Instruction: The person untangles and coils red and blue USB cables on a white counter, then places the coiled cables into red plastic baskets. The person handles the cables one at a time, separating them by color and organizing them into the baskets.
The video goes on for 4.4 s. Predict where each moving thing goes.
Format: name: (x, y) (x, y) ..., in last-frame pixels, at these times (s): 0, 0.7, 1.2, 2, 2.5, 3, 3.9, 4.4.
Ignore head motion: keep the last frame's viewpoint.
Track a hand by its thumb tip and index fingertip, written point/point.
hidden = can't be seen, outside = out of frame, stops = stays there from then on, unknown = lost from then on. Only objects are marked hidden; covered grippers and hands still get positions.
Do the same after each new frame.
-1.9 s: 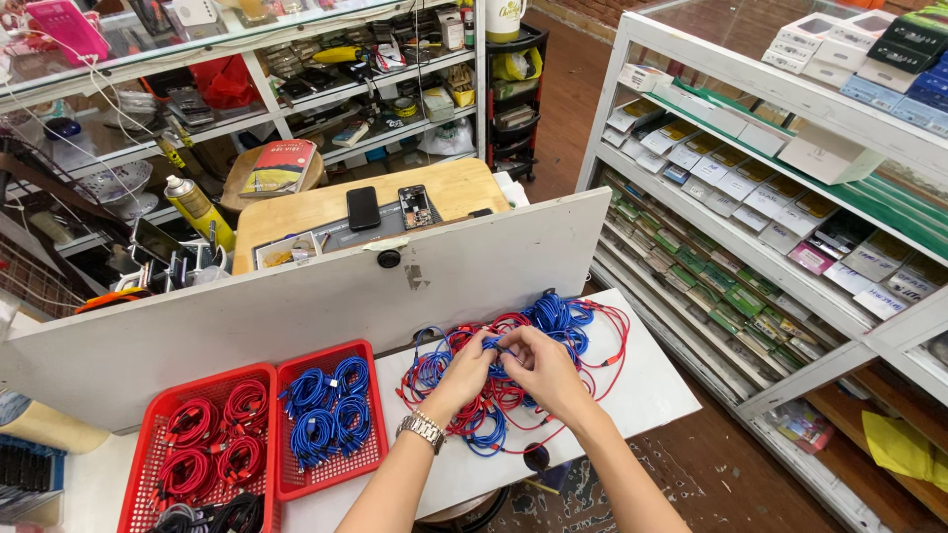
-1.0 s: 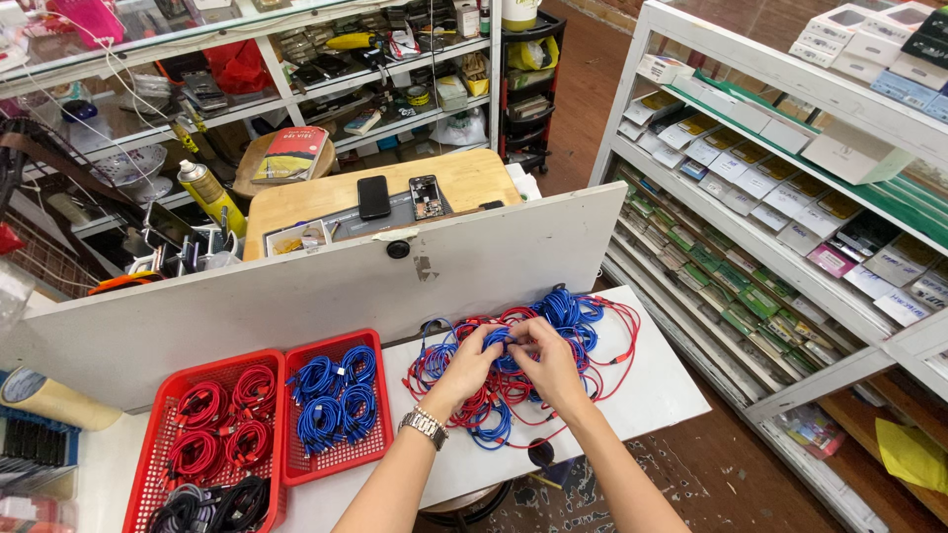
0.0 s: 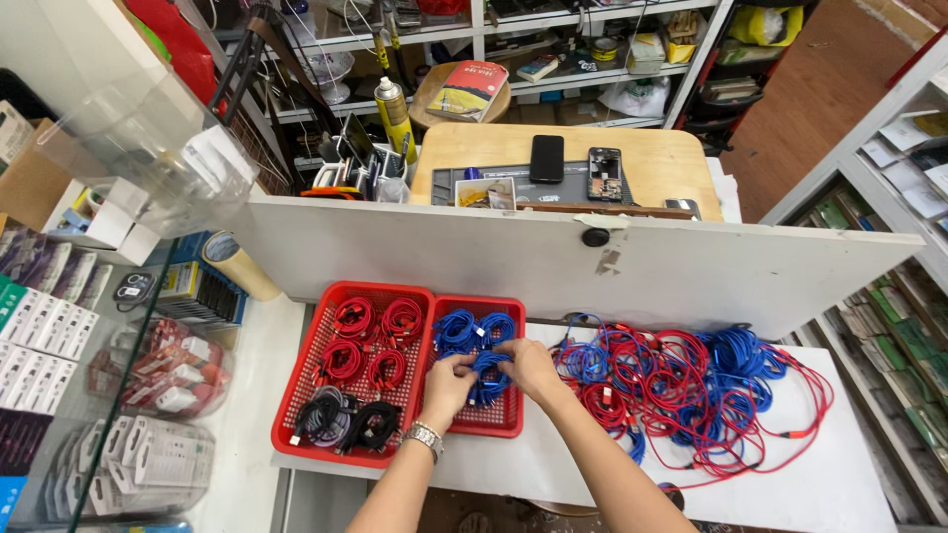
red USB cable: hidden hidden (623, 347) (698, 358) (741, 393) (705, 407) (699, 381) (707, 394)
left hand: (474, 375)/(473, 362) (533, 339)/(528, 338) (609, 339)/(606, 353) (689, 335)/(684, 333) (667, 405)/(657, 395) (703, 389)/(705, 400) (655, 332)/(657, 329) (711, 385)/(703, 398)
right hand: (503, 366)/(497, 350) (596, 349)/(599, 351) (640, 354)/(641, 359) (772, 363)/(745, 362) (905, 404)/(895, 405) (742, 400)/(727, 396) (804, 456)/(793, 464) (726, 400)/(733, 375)

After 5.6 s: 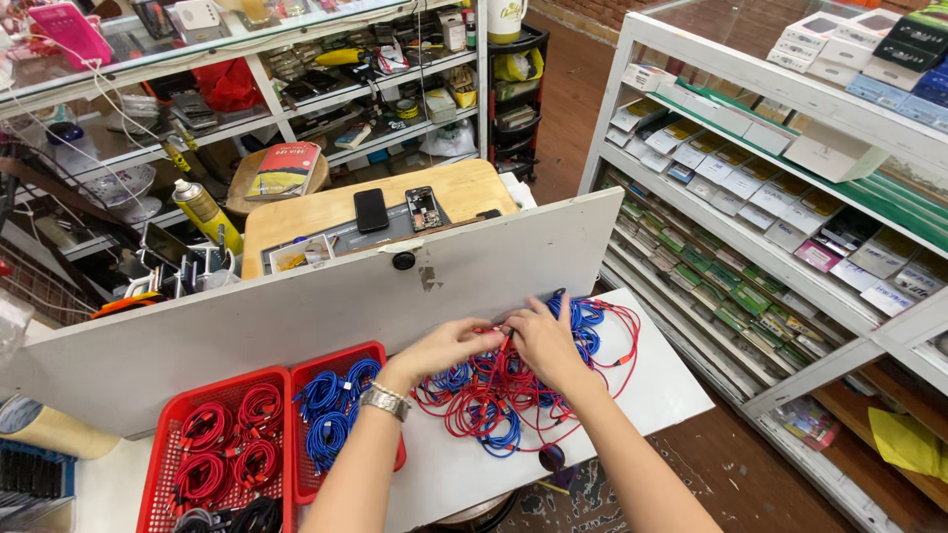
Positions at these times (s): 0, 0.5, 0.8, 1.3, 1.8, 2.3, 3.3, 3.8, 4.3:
red USB cable: (502, 343) (504, 320) (487, 324) (517, 324) (524, 334) (520, 350) (486, 310) (511, 326) (508, 351)
left hand: (495, 337)/(494, 327) (483, 308)/(498, 323) (494, 305)/(501, 318) (514, 297)/(532, 307) (509, 314)/(525, 328) (518, 321)/(527, 365) (504, 298)/(501, 307) (499, 302)/(514, 319) (507, 327)/(514, 349)
right hand: (515, 334)/(510, 334) (554, 309)/(546, 312) (497, 399)/(492, 416) (507, 369)/(490, 382) (559, 325)/(548, 332) (564, 316)/(557, 325) (502, 398)/(489, 406) (522, 371)/(509, 372) (514, 369)/(510, 358)

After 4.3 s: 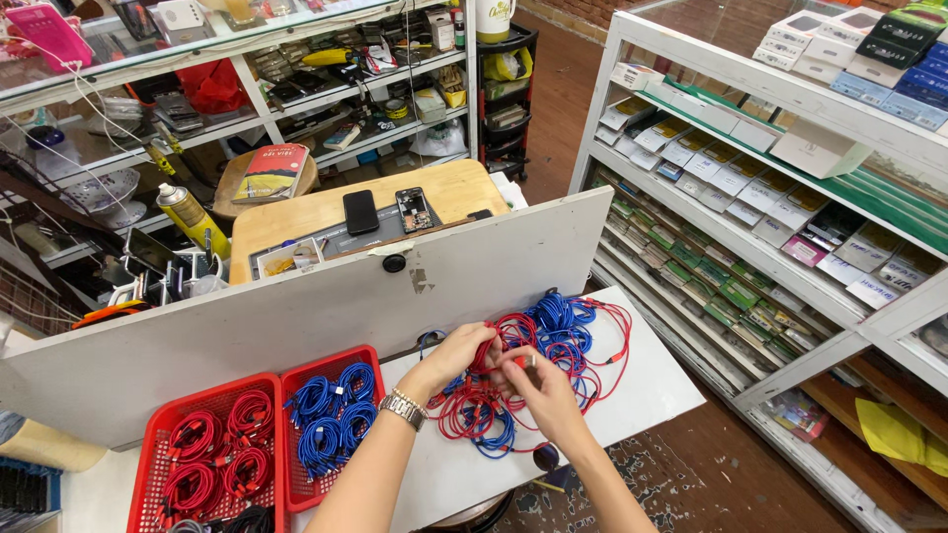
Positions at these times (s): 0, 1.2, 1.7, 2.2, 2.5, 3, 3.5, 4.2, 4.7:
red USB cable: (495, 352) (510, 363) (484, 373) (355, 395) (260, 442) (206, 470) (199, 482) stops
blue USB cable: hidden (430, 375) (430, 375) hidden hidden hidden hidden (438, 343) (550, 297)
left hand: (494, 328)/(501, 349) (503, 372)/(504, 355) (477, 371)/(488, 356) (350, 399)/(343, 381) (250, 447)/(238, 437) (193, 492)/(179, 481) (250, 412)/(244, 404) (423, 338)/(418, 311) (469, 362)/(470, 359)
right hand: (501, 370)/(497, 359) (514, 367)/(521, 356) (514, 353)/(497, 353) (369, 383)/(369, 373) (282, 421)/(277, 415) (228, 449)/(215, 442) (272, 397)/(271, 387) (452, 344)/(447, 333) (561, 254)/(553, 242)

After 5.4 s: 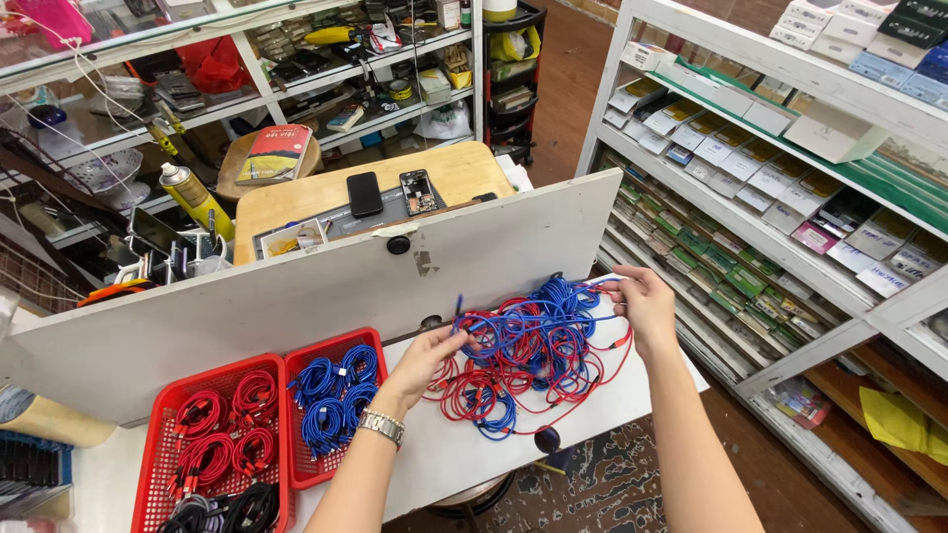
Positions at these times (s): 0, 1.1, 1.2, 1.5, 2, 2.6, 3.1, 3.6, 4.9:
blue USB cable: (518, 318) (508, 319) (516, 322) (520, 333) (501, 329) (522, 337) (539, 337) (517, 314) (476, 308)
left hand: (464, 336)/(475, 345) (479, 315)/(488, 306) (491, 321)/(500, 310) (521, 345)/(513, 355) (459, 307)/(470, 315) (498, 387)/(497, 362) (531, 340)/(531, 351) (409, 274)/(411, 273) (483, 289)/(490, 299)
right hand: (623, 280)/(614, 268) (592, 324)/(582, 318) (554, 330)/(545, 335) (540, 329)/(540, 342) (657, 324)/(643, 317) (593, 275)/(578, 290) (554, 320)/(547, 342) (618, 372)/(622, 371) (482, 370)/(478, 392)

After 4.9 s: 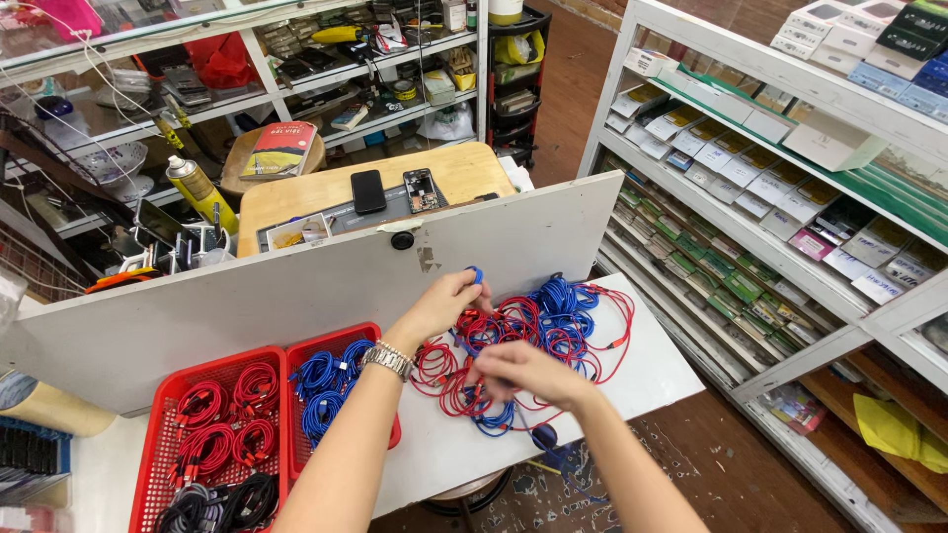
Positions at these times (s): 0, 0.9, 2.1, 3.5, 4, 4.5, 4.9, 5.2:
blue USB cable: (477, 303) (521, 329) (500, 359) (503, 338) (521, 333) (513, 329) (475, 353) (374, 359)
left hand: (484, 285)/(491, 295) (518, 321)/(519, 352) (510, 344)/(494, 374) (507, 318)/(511, 341) (516, 338)/(520, 323) (508, 336)/(511, 320) (464, 353)/(474, 340) (364, 366)/(361, 348)
right hand: (482, 364)/(478, 386) (574, 292)/(563, 307) (546, 348)/(539, 351) (516, 338)/(521, 329) (536, 336)/(543, 330) (521, 339)/(527, 326) (492, 339)/(479, 328) (399, 346)/(397, 342)

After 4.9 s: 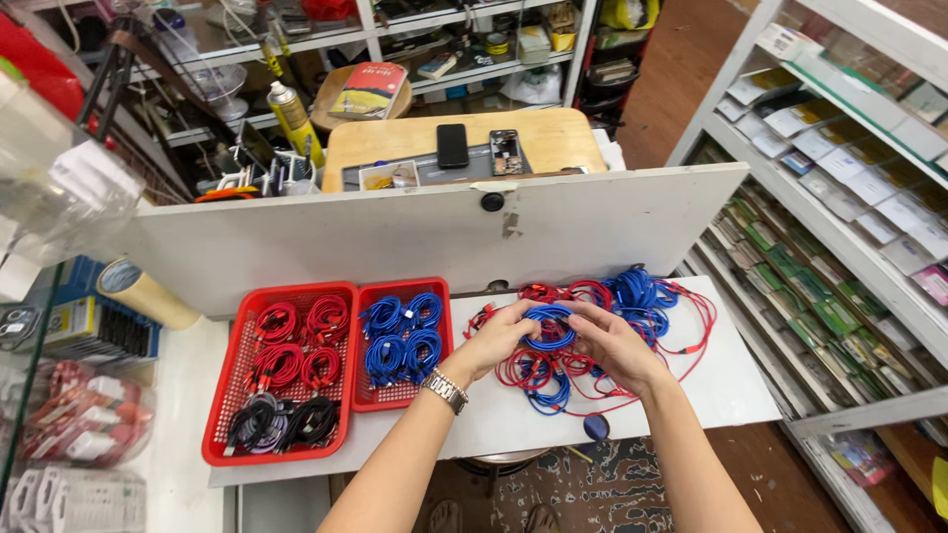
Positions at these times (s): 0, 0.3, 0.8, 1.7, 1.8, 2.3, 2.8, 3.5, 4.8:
blue USB cable: (550, 327) (445, 311) (418, 306) (429, 305) (429, 305) (429, 305) (429, 305) (429, 305) hidden
red USB cable: hidden hidden hidden (580, 307) (585, 307) (604, 297) (597, 247) (675, 256) (636, 297)
left hand: (538, 325)/(549, 313) (434, 315)/(433, 297) (406, 317)/(401, 303) (538, 308)/(538, 303) (554, 321)/(552, 319) (580, 305)/(578, 311) (582, 217)/(572, 199) (549, 262)/(556, 271) (492, 223)/(506, 233)
right hand: (572, 318)/(558, 303) (470, 303)/(467, 298) (431, 294)/(430, 285) (599, 319)/(603, 319) (600, 303)/(604, 304) (639, 256)/(639, 264) (636, 256)/(623, 262) (802, 257)/(775, 257) (797, 351)/(766, 353)

